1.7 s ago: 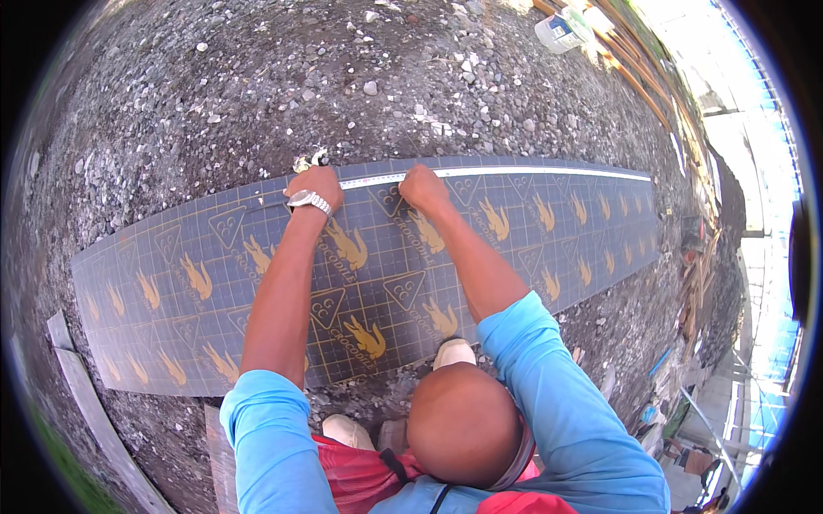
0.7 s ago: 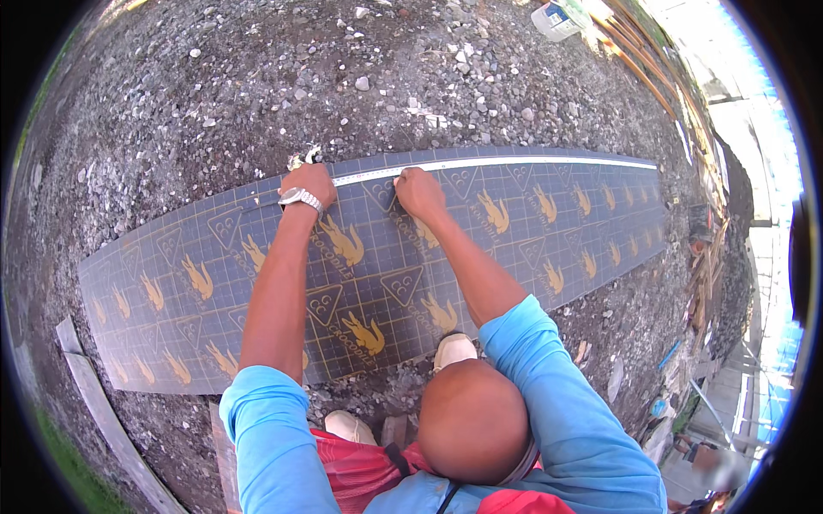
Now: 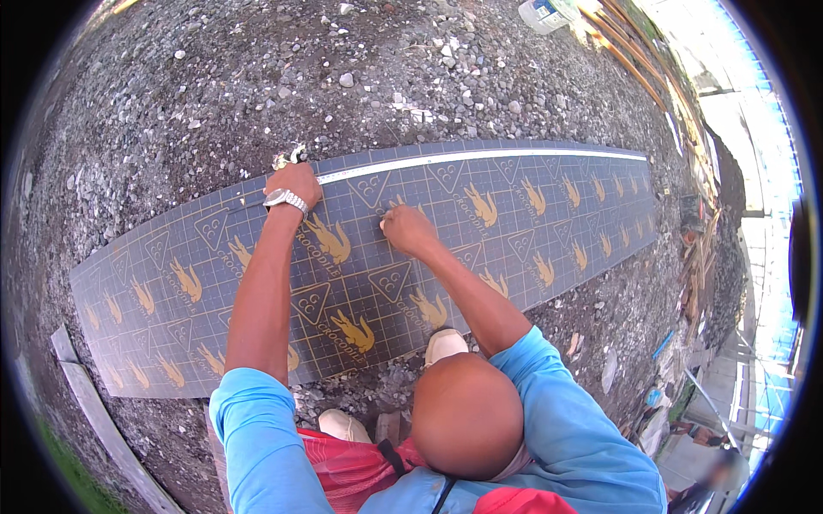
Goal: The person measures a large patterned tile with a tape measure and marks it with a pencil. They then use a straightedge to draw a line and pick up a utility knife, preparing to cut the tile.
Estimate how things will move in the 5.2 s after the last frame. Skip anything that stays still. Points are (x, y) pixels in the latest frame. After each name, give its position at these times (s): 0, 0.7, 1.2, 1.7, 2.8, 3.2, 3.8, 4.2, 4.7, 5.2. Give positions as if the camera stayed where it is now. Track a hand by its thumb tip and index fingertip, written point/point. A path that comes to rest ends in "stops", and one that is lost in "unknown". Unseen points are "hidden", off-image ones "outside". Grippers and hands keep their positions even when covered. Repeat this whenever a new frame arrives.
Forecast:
pencil: (383, 222) (381, 171) (467, 302) hidden hidden hidden hidden hidden hidden hidden
left hand: (310, 179)/(303, 178) (310, 179)/(302, 181) (310, 179)/(303, 178) (306, 174)/(300, 171) (304, 168)/(295, 166) stops
right hand: (382, 217)/(387, 219) (381, 174)/(388, 177) (468, 304)/(472, 305) (644, 405)/(633, 413) (565, 480)/(571, 467) (570, 474)/(578, 466) (566, 475)/(573, 466) (570, 476)/(576, 469) (569, 484)/(573, 473) (570, 464)/(586, 458)

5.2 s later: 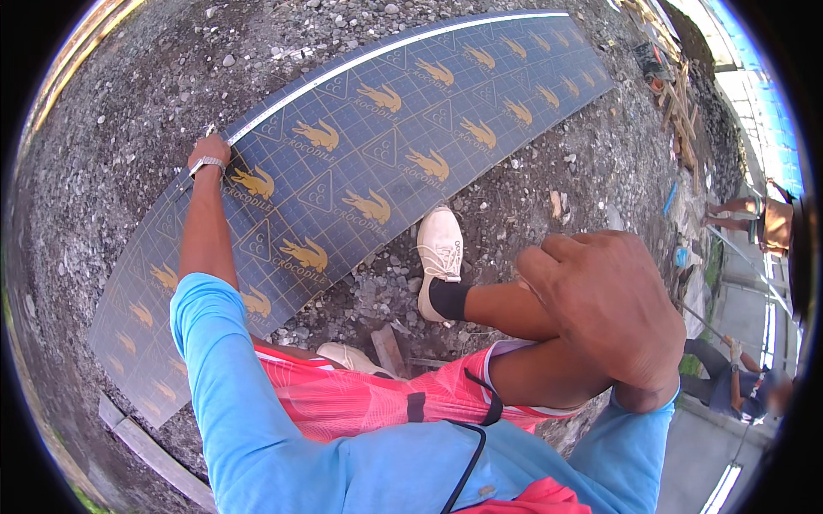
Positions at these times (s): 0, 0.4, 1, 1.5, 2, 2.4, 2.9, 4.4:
green tape measure: (225, 144) (223, 156) (243, 154) (257, 180) (264, 179) (269, 182) (266, 172) hidden
left hand: (224, 143)/(217, 146) (228, 150)/(220, 164) (265, 132)/(259, 144) (278, 161)/(275, 172) (288, 161)/(288, 158) (290, 167)/(290, 154) (290, 126)/(284, 145) (759, 171)/(753, 174)
right hand: (529, 295)/(551, 282) (536, 301)/(548, 281) (522, 291)/(516, 281) (493, 270)/(503, 261) (486, 280)/(492, 270) (486, 281)/(486, 268) (478, 293)/(484, 281) (584, 445)/(572, 460)

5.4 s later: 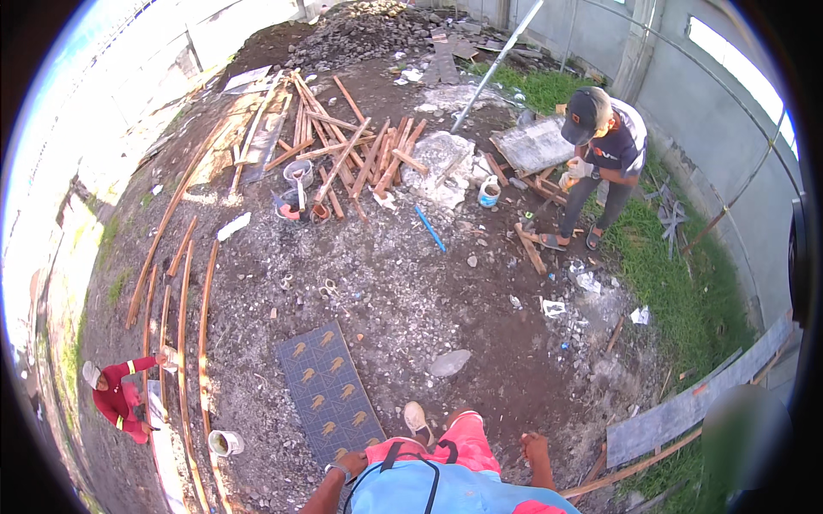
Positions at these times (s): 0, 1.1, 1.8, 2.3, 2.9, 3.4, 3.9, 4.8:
left hand: (371, 460)/(371, 458) (359, 380)/(360, 376) (288, 344)/(290, 343) (223, 269)/(226, 273) (182, 237)/(184, 238) (163, 194)/(164, 196) (171, 177)/(173, 179) (185, 123)/(186, 124)
right hand: (522, 436)/(520, 443) (483, 313)/(485, 316) (362, 222)/(365, 225) (245, 155)/(250, 157) (241, 168)/(243, 169) (223, 168)/(225, 171) (196, 122)/(198, 123) (216, 115)/(218, 116)

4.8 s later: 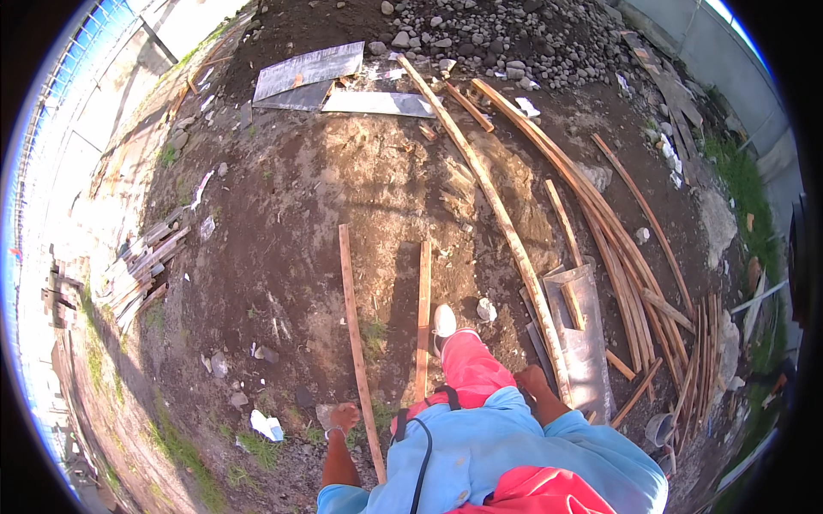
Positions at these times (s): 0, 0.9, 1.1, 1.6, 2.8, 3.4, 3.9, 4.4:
weathered gray plywood board: (379, 104) (379, 104) (379, 104) (379, 104) (368, 108) (341, 46) (359, 52) (415, 105)
left hand: (352, 404)/(355, 402) (292, 224)/(295, 227) (275, 169)/(278, 172) (290, 162)/(293, 167) (327, 104)/(322, 113) (311, 45)/(313, 47) (328, 43)/(329, 43) (394, 63)/(398, 56)
right hand: (512, 378)/(518, 379) (440, 195)/(440, 202) (417, 155)/(419, 161) (385, 84)/(390, 89) (318, 96)/(318, 96) (314, 94)/(311, 98) (302, 166)/(294, 169) (287, 225)/(281, 224)

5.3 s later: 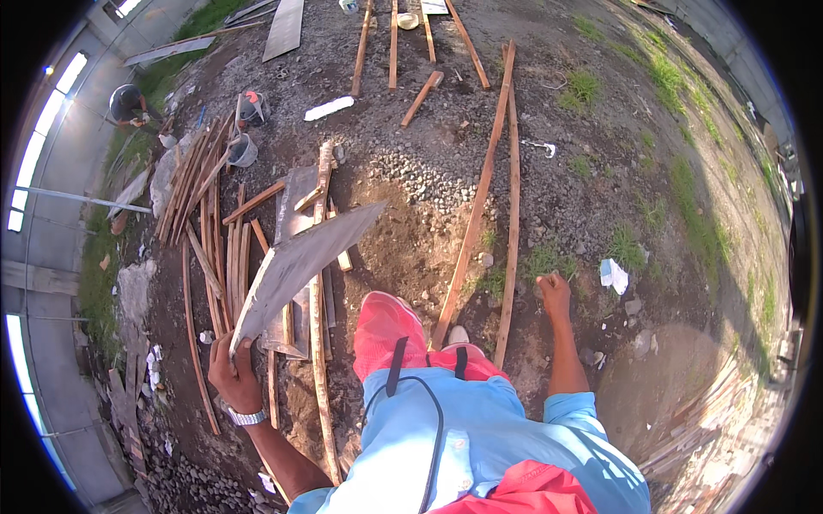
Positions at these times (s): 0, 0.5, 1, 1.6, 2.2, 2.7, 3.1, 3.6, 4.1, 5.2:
weathered gray plywood board: (302, 263) (260, 183) (260, 146) (242, 75) (248, 11) outside outside outside stops
left hand: (243, 340)/(235, 332) (211, 172)/(207, 176) (229, 108)/(220, 117) (228, 38)/(222, 44) outside outside outside outside stops
right hand: (539, 281)/(546, 292) (484, 269)/(489, 272) (413, 99)/(419, 102) outside outside outside outside outside outside outside

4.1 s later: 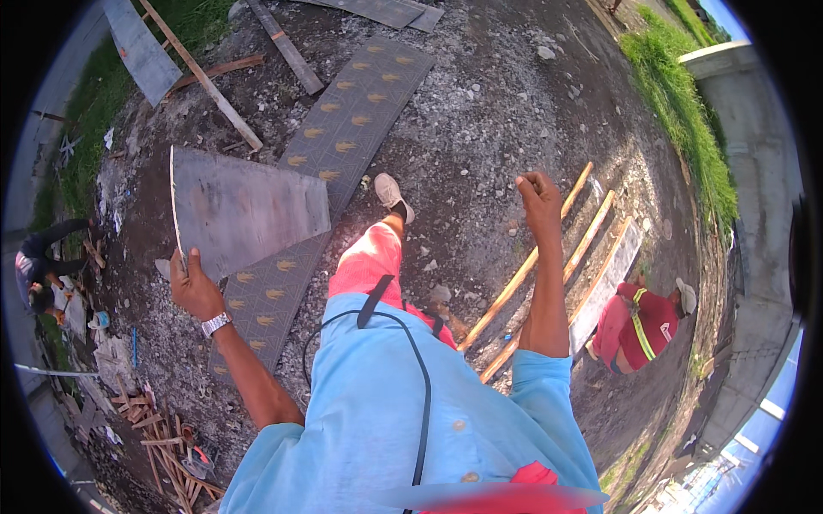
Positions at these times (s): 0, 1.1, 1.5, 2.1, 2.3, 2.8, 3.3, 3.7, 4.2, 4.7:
pencil: hidden hidden hidden hidden hidden hidden hidden (186, 102) (175, 96) (191, 57)
weathered gray plywood board: (244, 209) (270, 164) (309, 186) (342, 160) (329, 127) (304, 99) (263, 70) (235, 78) (283, 113) (286, 146)
left hand: (193, 249)/(185, 245) (236, 89)/(220, 107) (283, 114)/(277, 145) (340, 115)/(364, 131) (326, 69)/(349, 82) (301, 40)/(318, 46) (295, 20)/(322, 18) (245, 30)/(257, 33) (363, 57)/(391, 69) (320, 60)/(331, 67)
right hand: (520, 184)/(521, 189) (508, 43)/(513, 45) outside outside outside outside (194, 50)/(195, 46) (188, 93)/(188, 104) (178, 95)/(180, 96) (190, 59)/(190, 57)

